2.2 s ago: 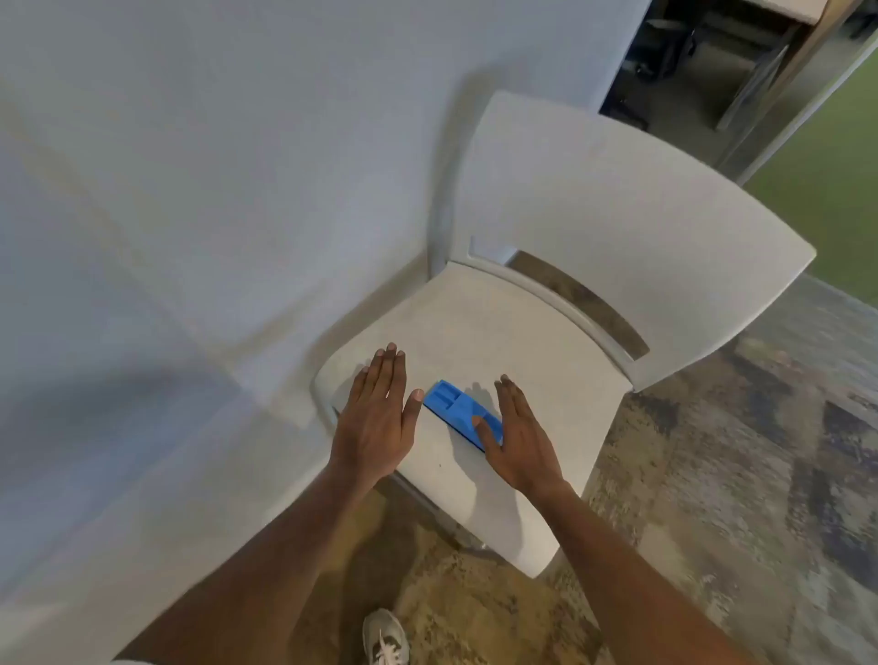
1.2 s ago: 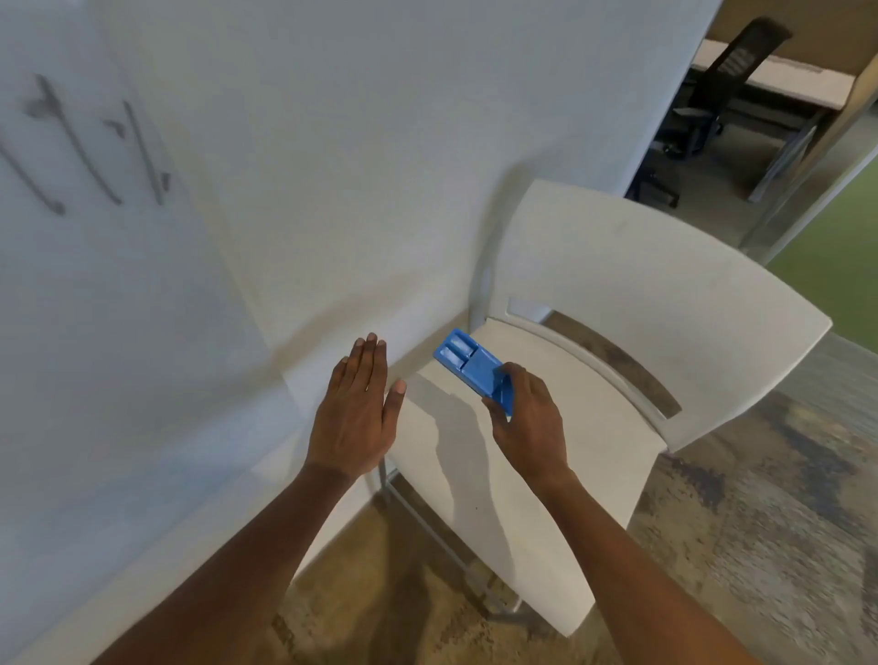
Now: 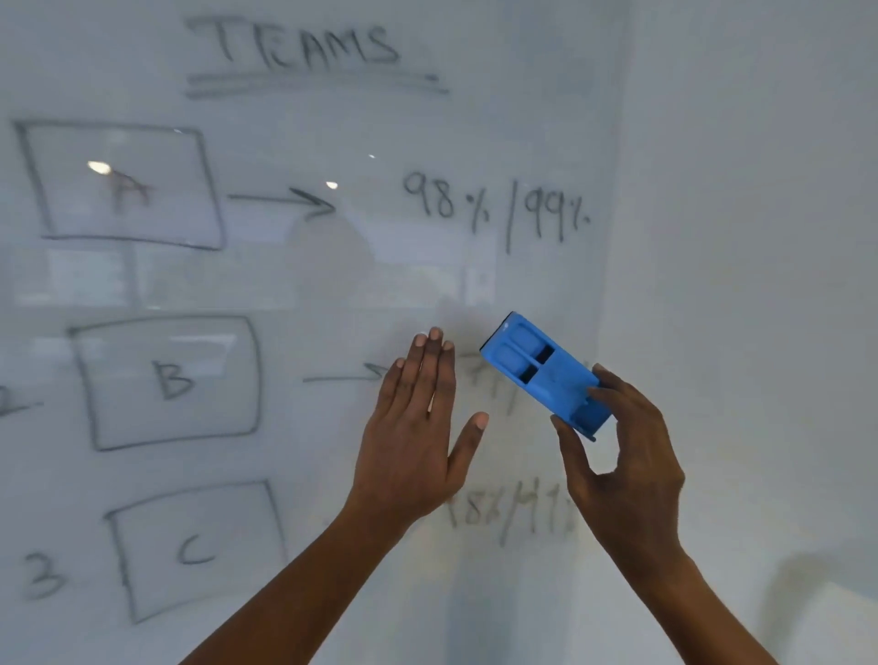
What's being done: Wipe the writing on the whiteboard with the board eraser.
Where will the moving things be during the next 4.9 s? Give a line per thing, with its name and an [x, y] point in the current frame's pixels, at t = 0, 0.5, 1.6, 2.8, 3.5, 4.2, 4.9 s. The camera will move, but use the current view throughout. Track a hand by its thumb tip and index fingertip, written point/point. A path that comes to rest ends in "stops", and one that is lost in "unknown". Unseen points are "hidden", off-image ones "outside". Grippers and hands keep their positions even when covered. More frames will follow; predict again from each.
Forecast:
blue board eraser: [549, 374] [420, 284] [393, 123] [375, 128] [429, 81] [285, 36] [247, 98]
left hand: [473, 407]/[438, 341] [268, 290]/[210, 211] [121, 94]/[70, 19] [129, 102]/[79, 24] [119, 95]/[76, 24] [115, 90]/[72, 19] [118, 100]/[73, 20]
right hand: [564, 420]/[599, 389] [417, 324]/[455, 284] [371, 155]/[412, 92] [361, 152]/[388, 89] [400, 93]/[445, 46] [259, 59]/outside [254, 119]/[272, 52]

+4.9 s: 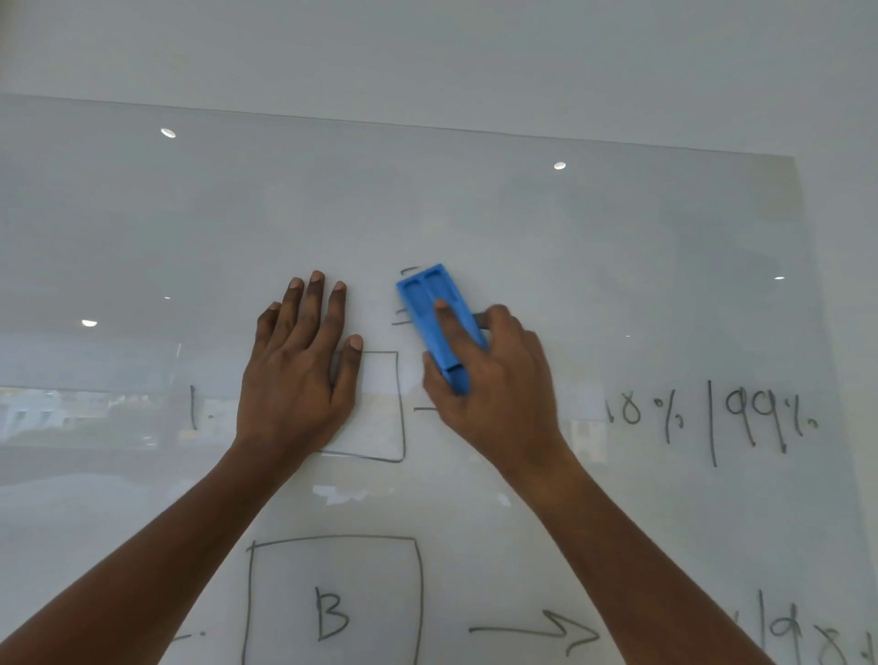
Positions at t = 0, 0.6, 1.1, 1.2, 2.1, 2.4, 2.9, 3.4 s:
blue board eraser: [446, 326] [476, 299] [483, 325] [471, 296] [531, 340] [527, 402] [587, 458] [640, 476]
right hand: [452, 344]/[474, 292] [462, 312]/[490, 266] [460, 347]/[490, 299] [443, 320]/[478, 275] [503, 358]/[544, 313] [538, 421]/[565, 367] [575, 487]/[599, 426] [642, 495]/[680, 439]

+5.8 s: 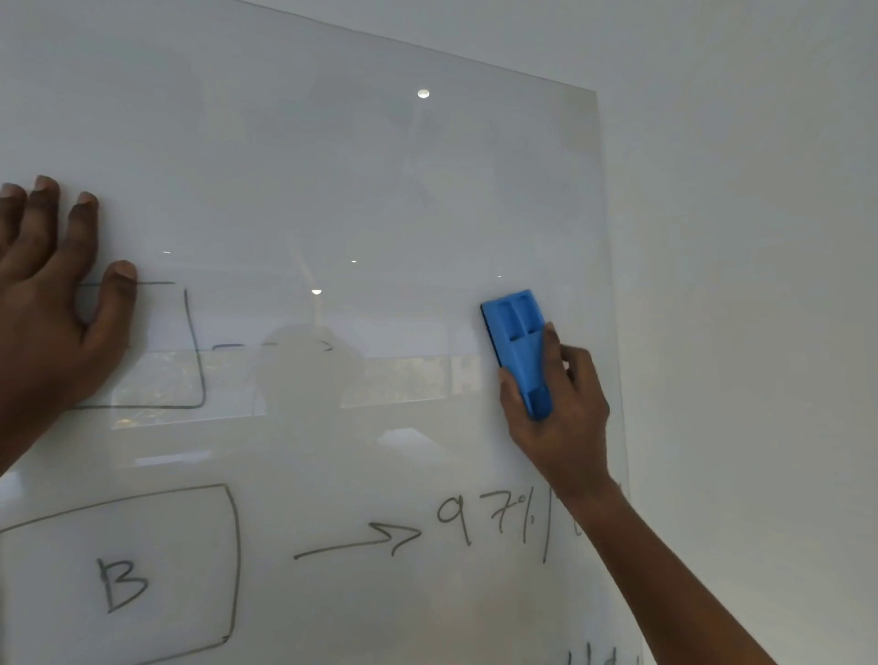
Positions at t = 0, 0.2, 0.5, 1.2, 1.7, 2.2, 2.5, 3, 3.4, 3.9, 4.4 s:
blue board eraser: hidden [593, 342] [475, 387] [372, 375] [348, 364] [302, 419] [453, 367] [455, 367] [426, 392] [518, 454] [536, 504]

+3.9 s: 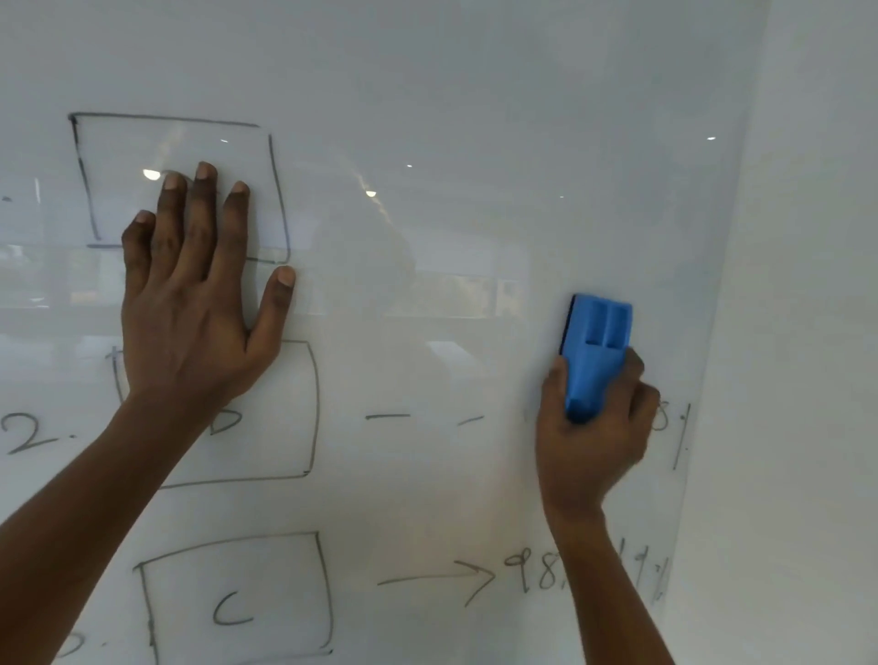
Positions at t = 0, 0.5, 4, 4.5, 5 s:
blue board eraser: [593, 358] [603, 408] [682, 432] [623, 357] [678, 464]
right hand: [566, 361]/[629, 357] [562, 409]/[626, 400] [669, 422]/[685, 447] [597, 353]/[630, 369] [662, 445]/[669, 477]

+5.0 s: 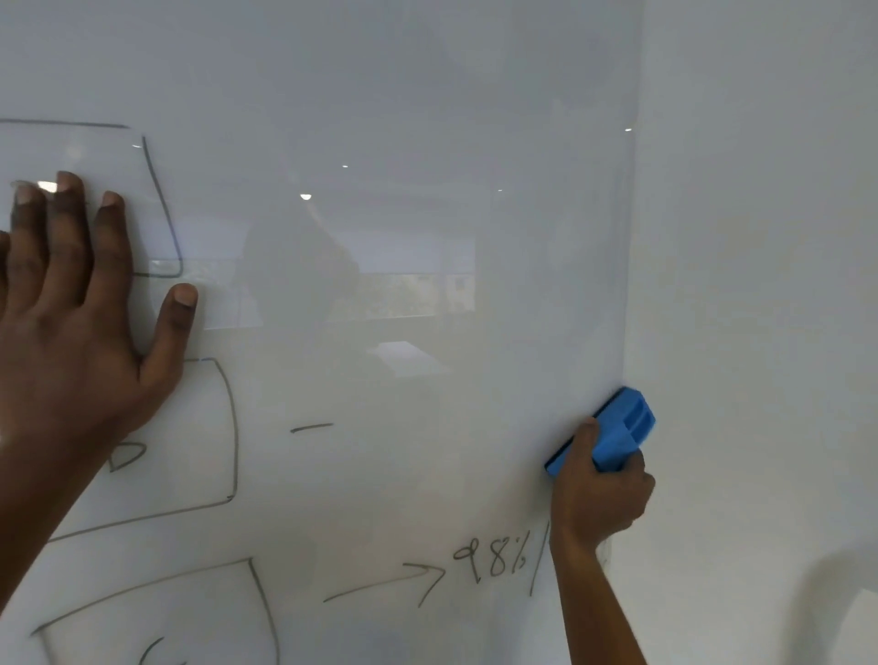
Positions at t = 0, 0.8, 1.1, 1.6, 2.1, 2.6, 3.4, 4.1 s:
blue board eraser: [605, 437] [258, 474] [455, 387] [266, 424] [246, 402] [252, 408] [252, 399] [240, 302]
left hand: [173, 288]/[96, 192] [161, 286]/[85, 197] [163, 282]/[87, 196] [156, 276]/[83, 192] [245, 404]/[197, 368] [258, 360]/[213, 361] [265, 382]/[252, 372] [288, 303]/[193, 235]
right hand: [590, 421]/[599, 450] [244, 503]/[292, 440] [416, 397]/[479, 382] [250, 444]/[303, 393] [238, 417]/[290, 383] [243, 466]/[276, 365] [464, 314]/[489, 265] [464, 316]/[489, 266]

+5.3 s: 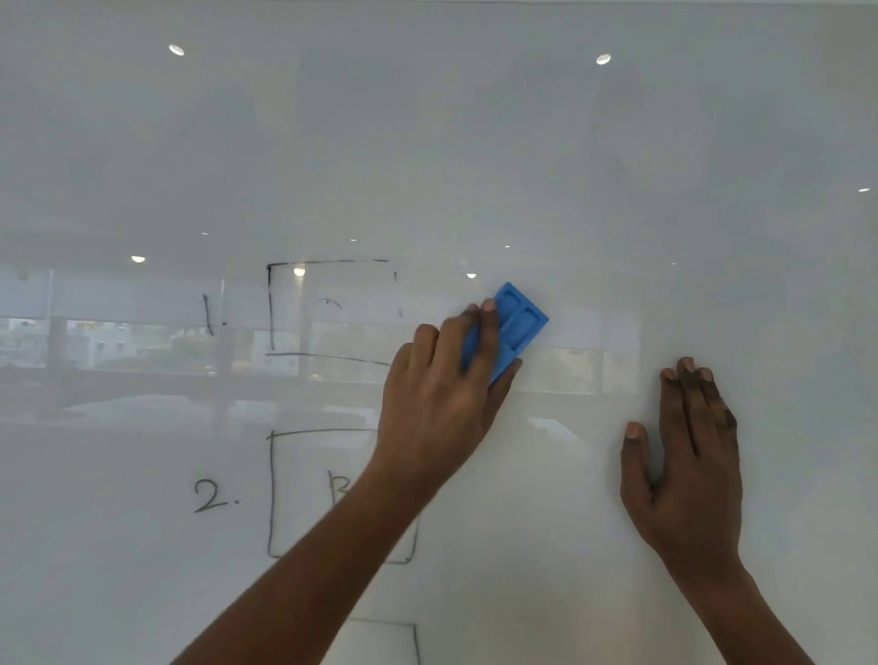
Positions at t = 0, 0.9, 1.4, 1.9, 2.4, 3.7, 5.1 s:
blue board eraser: [490, 343] [336, 256] [297, 282] [249, 305] [144, 306] [383, 455] [378, 480]
left hand: [485, 343]/[453, 296] [351, 270]/[317, 225] [343, 306]/[306, 263] [270, 313]/[225, 276] [191, 313]/[142, 288] [393, 473]/[380, 421] [388, 490]/[363, 445]

